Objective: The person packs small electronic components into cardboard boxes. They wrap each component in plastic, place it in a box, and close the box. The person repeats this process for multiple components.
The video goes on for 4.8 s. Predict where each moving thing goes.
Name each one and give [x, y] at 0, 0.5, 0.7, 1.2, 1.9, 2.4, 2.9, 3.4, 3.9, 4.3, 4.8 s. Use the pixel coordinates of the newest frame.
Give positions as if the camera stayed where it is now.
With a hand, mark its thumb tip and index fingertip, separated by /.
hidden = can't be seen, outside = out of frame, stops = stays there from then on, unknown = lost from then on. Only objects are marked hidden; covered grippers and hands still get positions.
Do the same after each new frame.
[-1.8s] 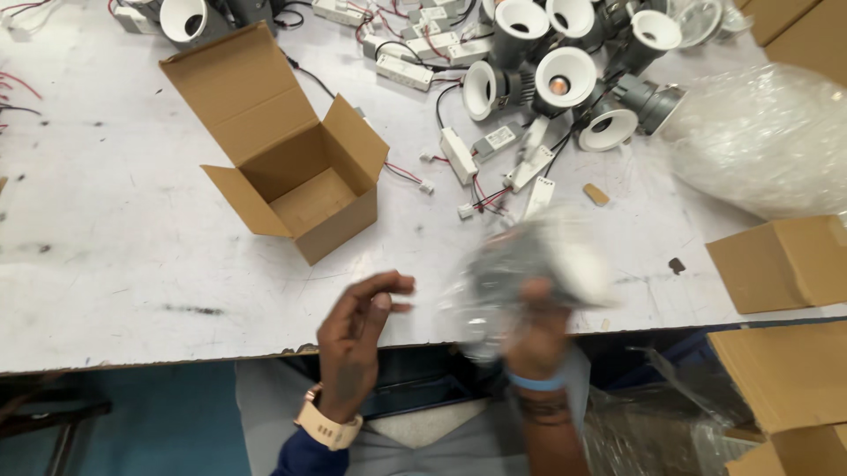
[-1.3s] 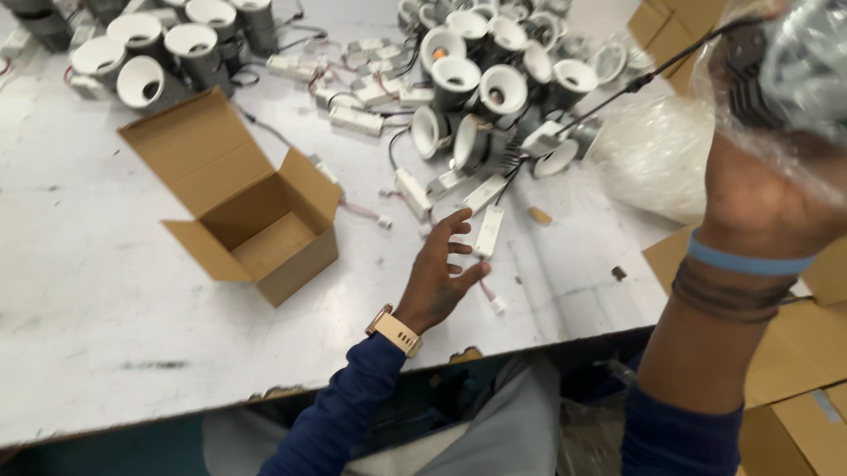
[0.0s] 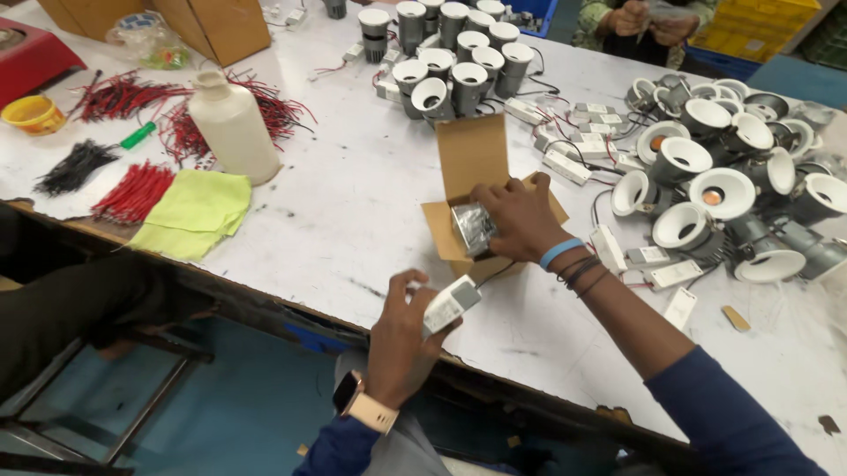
small brown cardboard box: [479, 227] [479, 227] [479, 227] [479, 227] [489, 255] [488, 260] [514, 269] [510, 272] stops
plastic-wrapped grey downlight: [476, 227] [496, 282] [492, 275] [492, 275] [492, 275] hidden hidden hidden hidden hidden hidden
white LED driver with cable: [450, 304] [453, 275] [455, 295] [494, 235] [493, 253] hidden hidden hidden hidden hidden hidden
left hand: [459, 322]/[438, 299] [458, 282]/[440, 272] [470, 319]/[438, 286] [484, 236]/[490, 224] [469, 262]/[471, 263] [481, 258]/[464, 210] [504, 301]/[506, 284] [500, 320]/[476, 251] [512, 328]/[463, 239] stops
right hand: [494, 236]/[473, 200] [496, 296]/[476, 277] [487, 229]/[464, 232] [502, 241]/[504, 219] [550, 247]/[557, 229] [495, 289]/[497, 273] [543, 298]/[552, 279] [564, 319]/[546, 288] [474, 242]/[471, 230] stops

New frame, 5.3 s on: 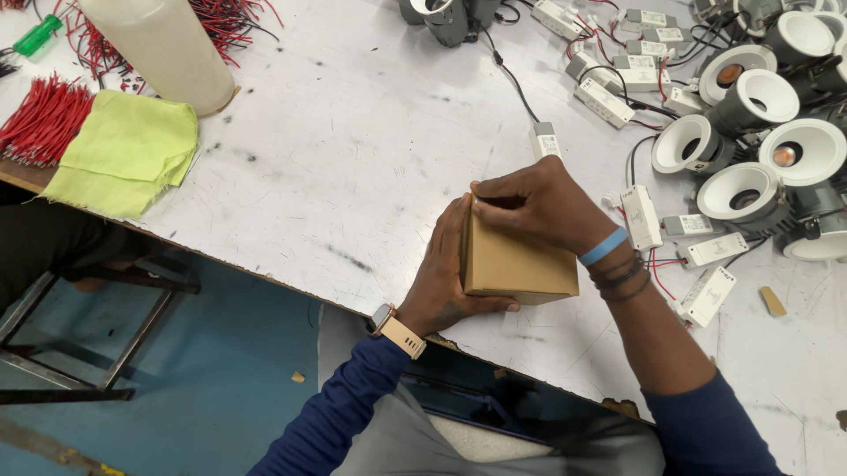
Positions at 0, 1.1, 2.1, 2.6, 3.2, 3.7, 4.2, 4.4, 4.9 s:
small brown cardboard box: [520, 251] [512, 257] [538, 267] outside outside outside outside stops
small white and silver sticker: hidden [512, 200] [784, 284] stops
left hand: [516, 312]/[465, 197] [518, 316]/[468, 201] [515, 328]/[502, 209] [606, 390]/[624, 313] [590, 363]/[595, 338] [586, 356]/[588, 335] [556, 343]/[558, 326] [551, 361]/[565, 356] [593, 373]/[605, 351]
right hand: [484, 207]/[477, 191] [519, 197]/[510, 199] [783, 322]/[784, 305] [717, 464]/[813, 397] outside outside outside outside outside

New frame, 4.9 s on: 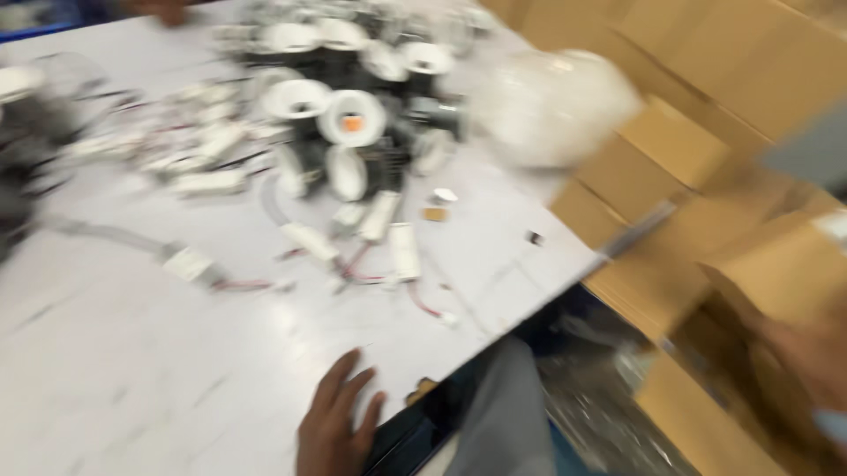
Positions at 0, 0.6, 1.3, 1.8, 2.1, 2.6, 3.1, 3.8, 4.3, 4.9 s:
small brown cardboard box: [787, 278] [241, 432] [236, 428] [230, 430] [227, 429] [219, 425] [230, 408] [244, 410] [270, 370] [281, 357]
small white and silver sticker: [831, 227] [227, 377] [205, 383] [205, 383] [209, 383] [200, 386] [208, 376] [217, 374] [439, 204] [436, 208]
left hand: [380, 394]/[370, 370] [313, 455]/[193, 368] [310, 445]/[193, 373] [313, 444]/[195, 372] [312, 445]/[198, 372] [316, 442]/[197, 371] [317, 438]/[201, 370] [322, 440]/[203, 375] [320, 433]/[202, 369] [319, 426]/[205, 357]
right hand: [695, 310]/[732, 227] [304, 416]/[225, 374] [213, 398]/[213, 379] [212, 396]/[209, 381] [208, 384]/[213, 370] [219, 403]/[207, 388] [217, 376]/[210, 362] [229, 366]/[221, 366] [442, 184]/[444, 188] [436, 193]/[436, 189]

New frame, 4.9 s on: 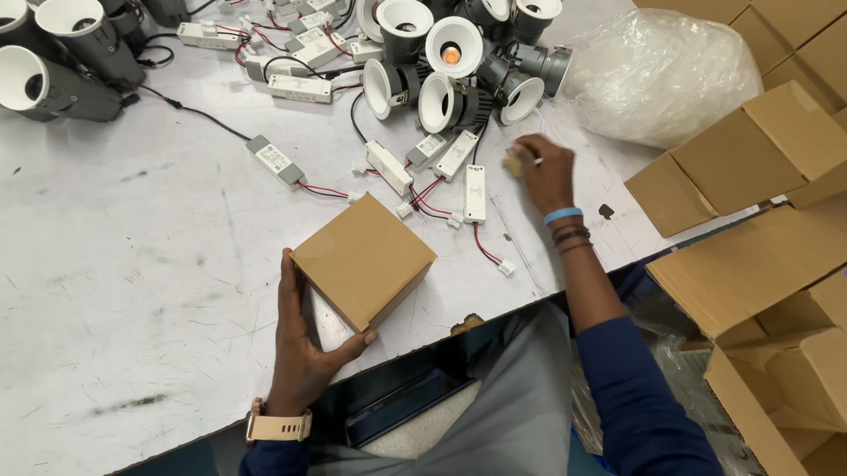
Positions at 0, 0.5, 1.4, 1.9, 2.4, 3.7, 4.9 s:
small brown cardboard box: [363, 263] [365, 263] [362, 259] [365, 260] [368, 262] [393, 300] [327, 277]
small white and silver sticker: [506, 164] [506, 164] [506, 164] [506, 164] [520, 175] [496, 187] [496, 187]
small tan paper scrap: [503, 172] [503, 172] [503, 172] [532, 171] [534, 169] hidden hidden
left hand: [375, 338]/[287, 250] [379, 337]/[289, 248] [379, 336]/[287, 249] [380, 337]/[289, 248] [382, 338]/[291, 249] [379, 374]/[319, 261] [391, 295]/[382, 238]
right hand: [520, 146]/[520, 143] [497, 152]/[501, 152] [498, 182]/[502, 177] [544, 168]/[535, 157] [528, 164]/[532, 158] [505, 199]/[513, 153] [310, 368]/[408, 258]

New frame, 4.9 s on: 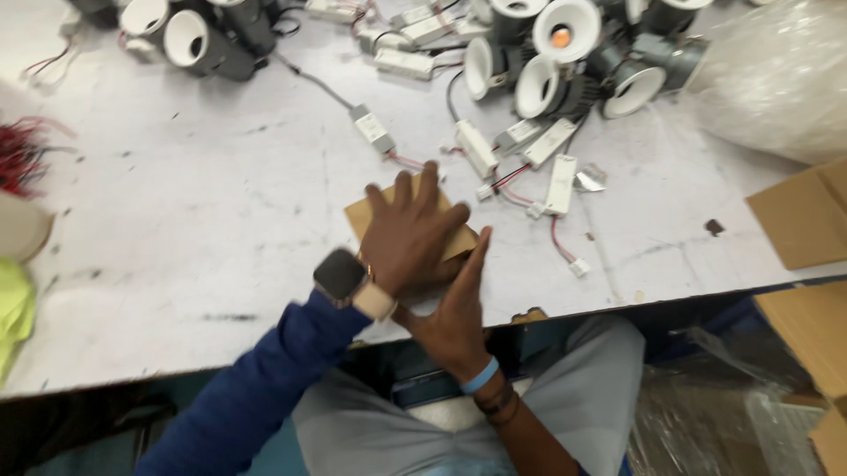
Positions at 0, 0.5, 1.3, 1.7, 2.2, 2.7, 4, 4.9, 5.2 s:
small brown cardboard box: [410, 238] [417, 243] [389, 256] [383, 243] [359, 246] [326, 231] [282, 215] [246, 183] [246, 183]
grey downlight with white rim and orange centre: [565, 29] [565, 29] [565, 29] [565, 29] [579, 38] outside hidden [476, 252] [445, 244]
left hand: [465, 268]/[467, 212] [354, 150]/[360, 102] [400, 247]/[329, 177] [311, 239]/[301, 195] [332, 307]/[234, 238] [366, 284]/[274, 232] [326, 262]/[228, 244] [280, 300]/[259, 255] [453, 296]/[414, 240]
right hand: [381, 315]/[488, 235] [414, 323]/[461, 241] [414, 250]/[438, 188] [448, 216]/[448, 184] [551, 100]/[595, 63] outside outside [488, 243]/[483, 227] [470, 246]/[470, 221]

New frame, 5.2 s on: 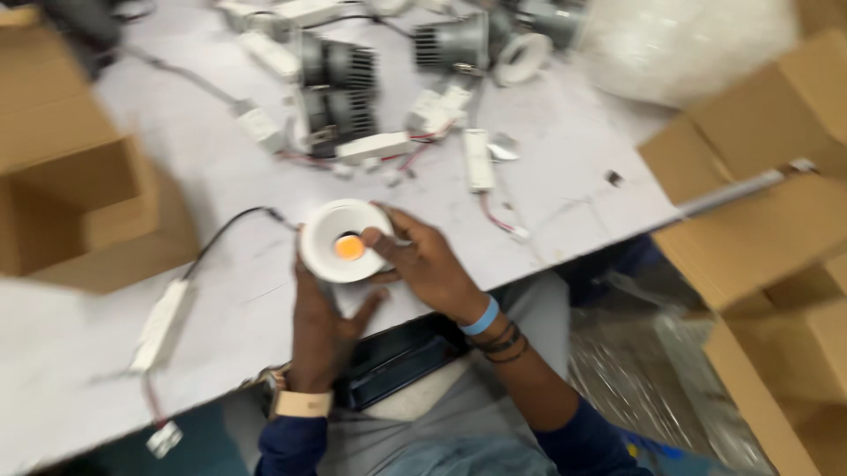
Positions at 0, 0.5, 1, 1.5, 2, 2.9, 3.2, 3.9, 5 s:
grey downlight with white rim and orange centre: [347, 242] [373, 259] [356, 254] [366, 253] [350, 258] [350, 258] [350, 258] [350, 258] [416, 205]
clear plastic bag: hidden hidden hidden [579, 24] [588, 72] [379, 353] [391, 358] [359, 223] [406, 190]
left hand: [374, 293]/[317, 243] [390, 295]/[355, 245] [385, 285]/[340, 235] [388, 294]/[342, 240] [377, 314]/[283, 246] [299, 324]/[332, 297] [288, 311]/[312, 314] [310, 261]/[292, 233] [247, 306]/[224, 282]
right hand: [378, 237]/[375, 209] [590, 141]/[586, 134] [573, 28]/[575, 34] [572, 16]/[591, 12] [605, 60]/[589, 53] [396, 291]/[389, 273] [432, 277]/[431, 283] [416, 210]/[415, 202] [424, 217]/[418, 187]

